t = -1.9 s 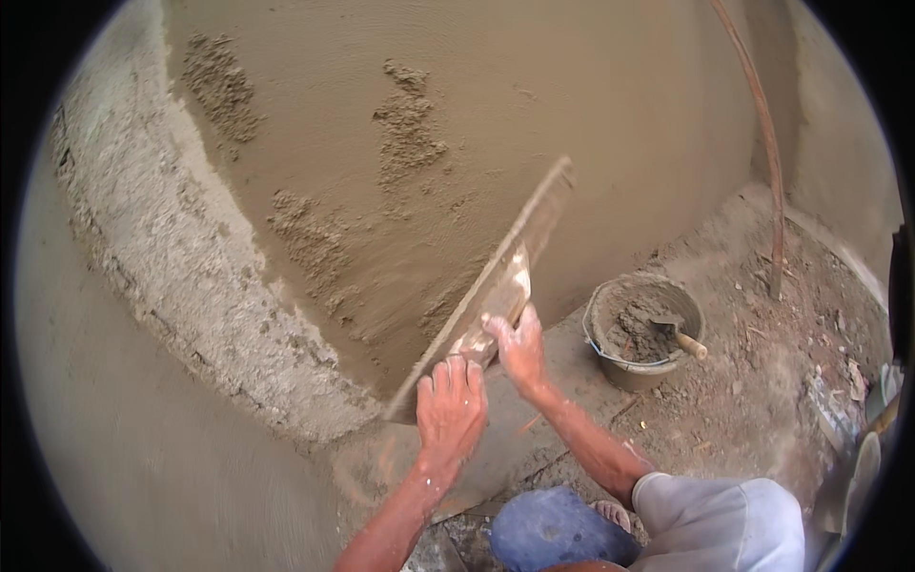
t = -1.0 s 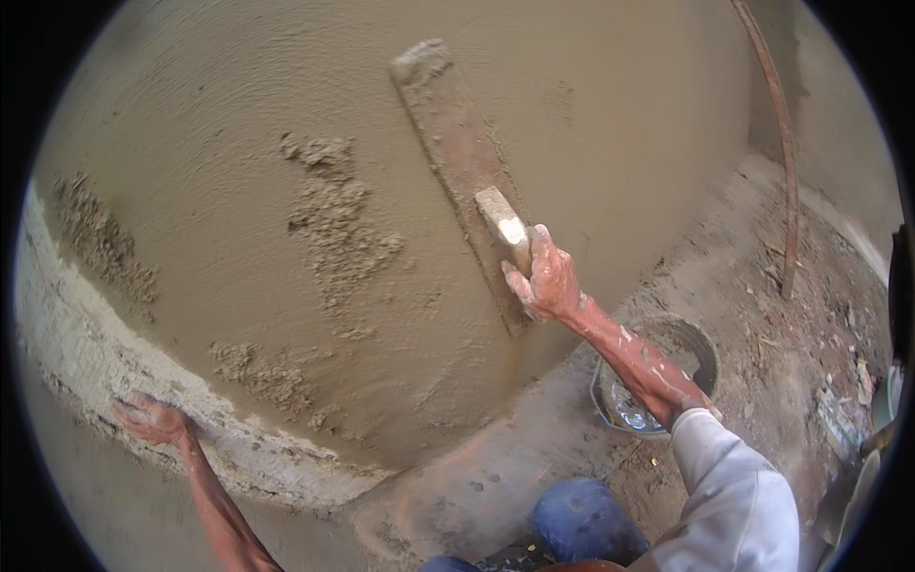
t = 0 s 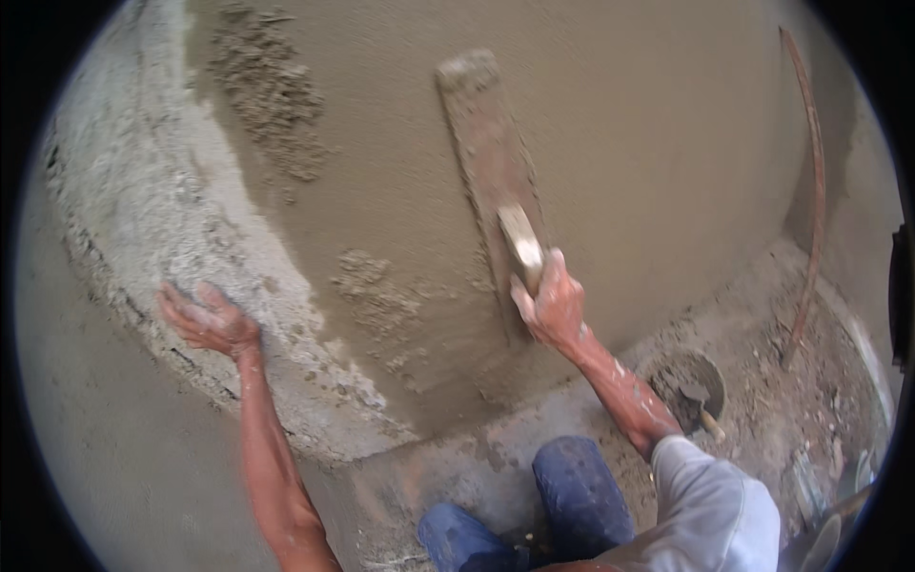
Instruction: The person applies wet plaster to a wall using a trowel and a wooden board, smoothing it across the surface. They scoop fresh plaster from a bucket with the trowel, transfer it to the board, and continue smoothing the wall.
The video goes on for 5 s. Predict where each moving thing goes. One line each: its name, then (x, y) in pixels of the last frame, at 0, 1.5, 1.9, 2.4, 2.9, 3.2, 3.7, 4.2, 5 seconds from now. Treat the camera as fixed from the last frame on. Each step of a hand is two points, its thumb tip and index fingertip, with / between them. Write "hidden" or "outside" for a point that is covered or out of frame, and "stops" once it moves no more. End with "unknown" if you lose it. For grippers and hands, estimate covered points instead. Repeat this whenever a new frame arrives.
long wooden plastering float: (496, 193) (380, 192) (531, 237) (373, 252) (325, 327) (406, 335) (329, 307) (485, 426) (476, 384)
left hand: (205, 283)/(165, 281) (217, 289)/(180, 273) (218, 285)/(182, 272) (217, 290)/(180, 275) (220, 287)/(175, 280) (226, 283)/(185, 266) (216, 290)/(172, 278) (215, 300)/(173, 288) outside
right hand: (517, 279)/(544, 257) (340, 141)/(370, 96) (527, 296)/(554, 278) (340, 217)/(367, 181) (291, 277)/(310, 247) (410, 396)/(431, 385) (289, 222)/(314, 198) (474, 440)/(491, 416) (429, 402)/(447, 409)

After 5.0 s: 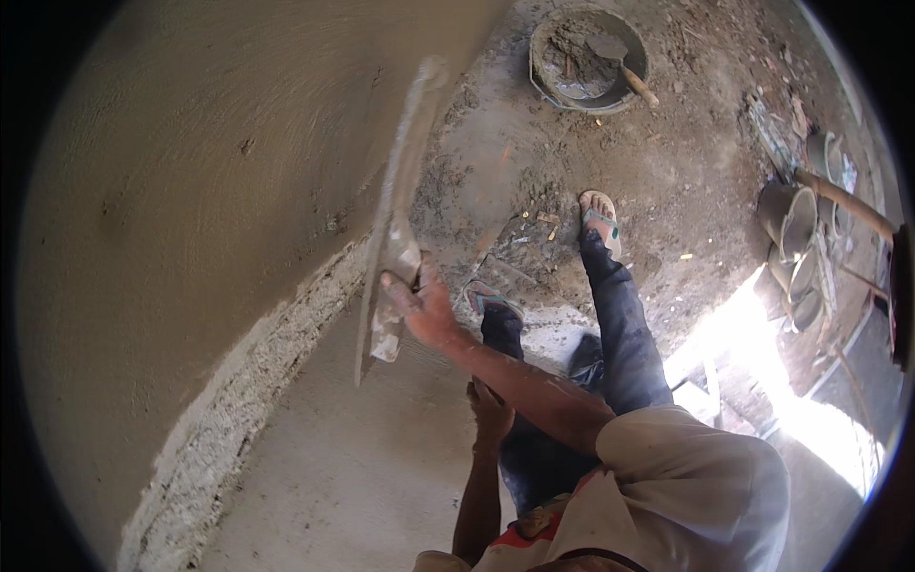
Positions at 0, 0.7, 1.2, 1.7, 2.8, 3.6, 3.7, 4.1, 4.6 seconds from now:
long wooden plastering float: (397, 222) (357, 171) (298, 161) (377, 217) (361, 237) (353, 183) (395, 178) (302, 188) (308, 143)
left hand: (516, 390)/(478, 373) (494, 388)/(459, 373) (489, 394)/(456, 377) (480, 390)/(449, 371) (478, 394)/(449, 377) (472, 389)/(445, 373) (476, 387)/(450, 370) (481, 387)/(454, 372) (474, 370)/(460, 363)
right hand: (388, 276)/(399, 257) (362, 218)/(379, 209) (359, 209)/(374, 198) (358, 226)/(367, 224) (360, 217)/(368, 217) (348, 229)/(364, 215) (379, 196)/(393, 189) (342, 225)/(358, 211) (310, 196)/(336, 172)

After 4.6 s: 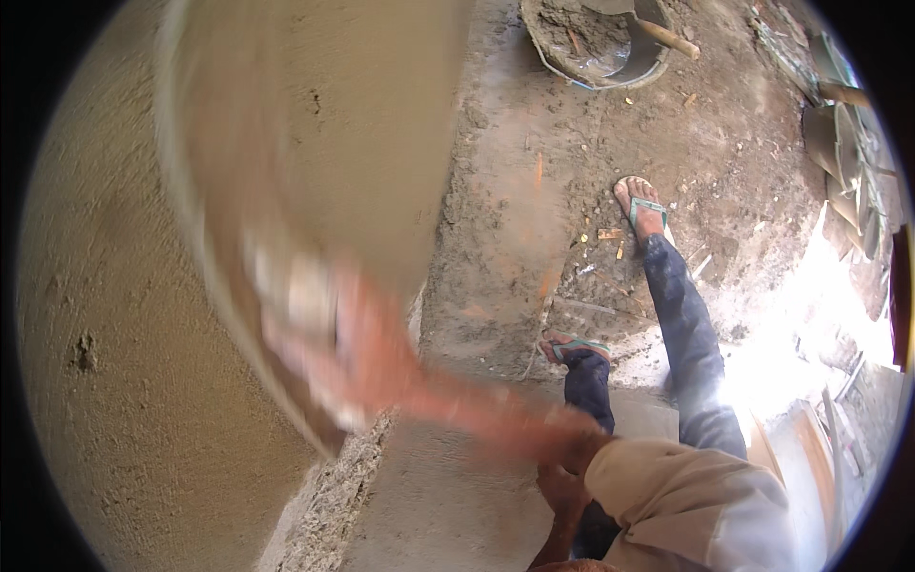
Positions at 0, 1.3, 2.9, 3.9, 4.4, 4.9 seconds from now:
long wooden plastering float: (250, 236) (435, 200) (538, 372) (570, 449) (561, 424) (571, 417)
metal trowel with wooden handle: (632, 17) (632, 17) (632, 17) (612, 1) outside outside
left hand: (576, 448)/(556, 439) (597, 450)/(557, 433) (624, 426)/(590, 432) (578, 446)/(571, 447) (566, 439)/(558, 440) (577, 440)/(566, 443)
right hand: (279, 326)/(314, 267) (418, 209)/(433, 202) (550, 343)/(549, 350) (639, 30)/(631, 9) outside outside

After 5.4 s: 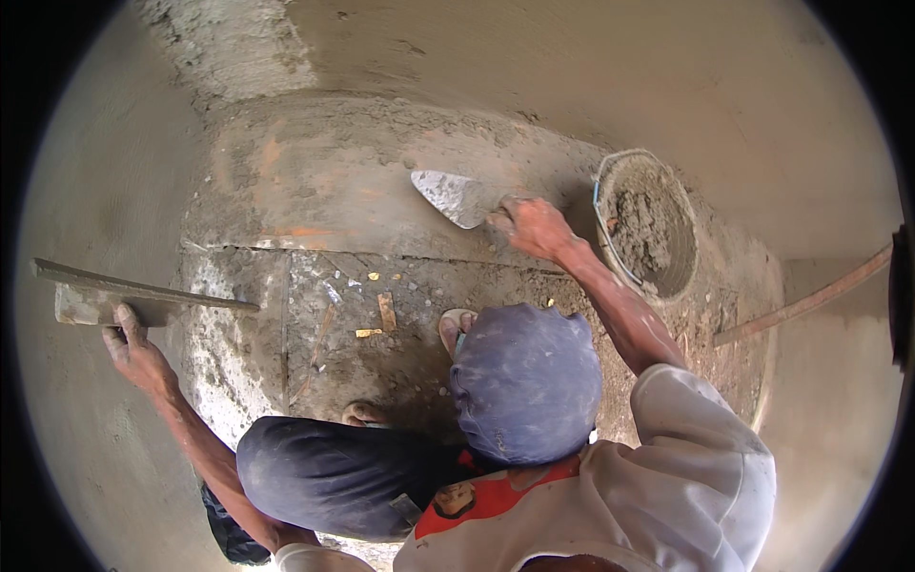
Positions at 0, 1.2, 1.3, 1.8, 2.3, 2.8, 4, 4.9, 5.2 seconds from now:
long wooden plastering float: (131, 296) (133, 334) (131, 331) (137, 306) (135, 315) (133, 314) (129, 307) (126, 316) (127, 305)
metal trowel with wooden handle: (460, 203) (417, 100) (442, 106) (425, 101) (422, 85) (392, 80) (445, 122) outside outside
left hand: (121, 309)/(119, 303) (132, 349)/(131, 342) (132, 345)/(131, 338) (131, 323)/(128, 318) (131, 328)/(128, 323) (133, 330)/(128, 323) (135, 324)/(134, 322) (130, 335)/(126, 328) (131, 324)/(127, 320)
right hand: (493, 221)/(505, 214) (442, 128)/(450, 140) (457, 138)/(465, 143) (467, 124)/(462, 111) (459, 115)/(456, 101) (419, 114)/(426, 102) (461, 136)/(475, 127) outside (463, 6)/(486, 5)

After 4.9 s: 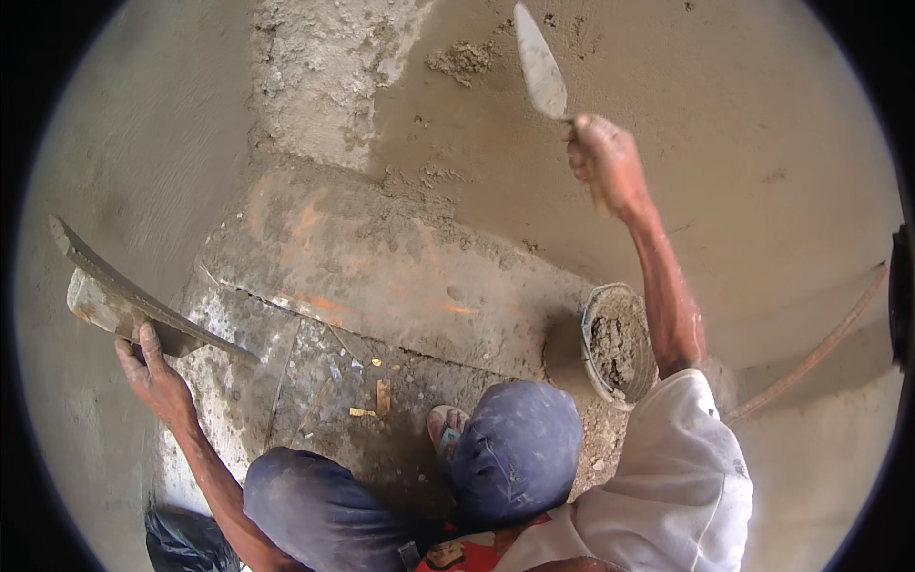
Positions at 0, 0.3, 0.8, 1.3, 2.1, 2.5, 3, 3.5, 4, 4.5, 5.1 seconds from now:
long wooden plastering float: (140, 303) (146, 294) (143, 298) (142, 302) (148, 295) (145, 287) (157, 277) (154, 284) (143, 290) (145, 289) (147, 280)
metal trowel with wooden handle: (545, 79) (512, 97) (550, 63) (432, 249) (390, 216) (582, 69) (540, 59) (631, 38) (385, 249) (369, 227) (516, 209)
left hand: (142, 325)/(133, 316) (147, 315)/(137, 308) (144, 322)/(134, 313) (141, 321)/(134, 315) (146, 312)/(138, 304) (145, 310)/(134, 300) (156, 300)/(145, 287) (149, 306)/(137, 301) (145, 309)/(136, 303) (144, 313)/(136, 303) (148, 299)/(139, 288)
right hand: (576, 122)/(570, 142) (520, 147)/(534, 149) (549, 102)/(563, 102) (450, 265)/(459, 270) (437, 242)/(446, 228) (597, 107)/(588, 120) (596, 95)/(592, 83) (606, 41)/(624, 26) (401, 262)/(413, 261) (406, 245)/(416, 229) (531, 245)/(513, 258)

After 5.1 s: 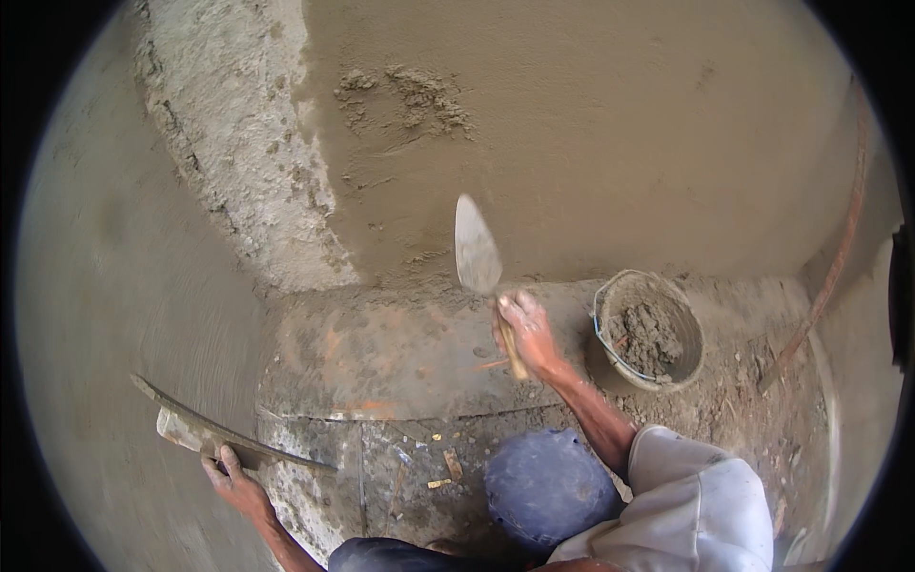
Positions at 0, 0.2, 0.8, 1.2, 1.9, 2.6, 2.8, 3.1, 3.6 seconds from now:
long wooden plastering float: (217, 433) (229, 417) (223, 430) (224, 421) (221, 385) (425, 181) (485, 129) (566, 179) (699, 152)
metal trowel with wooden handle: (482, 265) (475, 161) (498, 249) (526, 310) (489, 376) (539, 346) stops
left hand: (223, 447)/(214, 441) (229, 428)/(220, 424) (221, 450)/(214, 440) (223, 433)/(211, 425) (230, 394)/(214, 381) (425, 205)/(395, 214) (504, 179)/(473, 182) (596, 182)/(559, 173) (442, 365)/(434, 351)
right hand: (503, 292)/(496, 309) (497, 214)/(509, 212) (498, 287)/(507, 290) (539, 353)/(548, 343) (525, 386)/(526, 370) (556, 336)/(555, 305) (532, 290)/(517, 285) (605, 221)/(574, 213) (692, 157)/(703, 166)

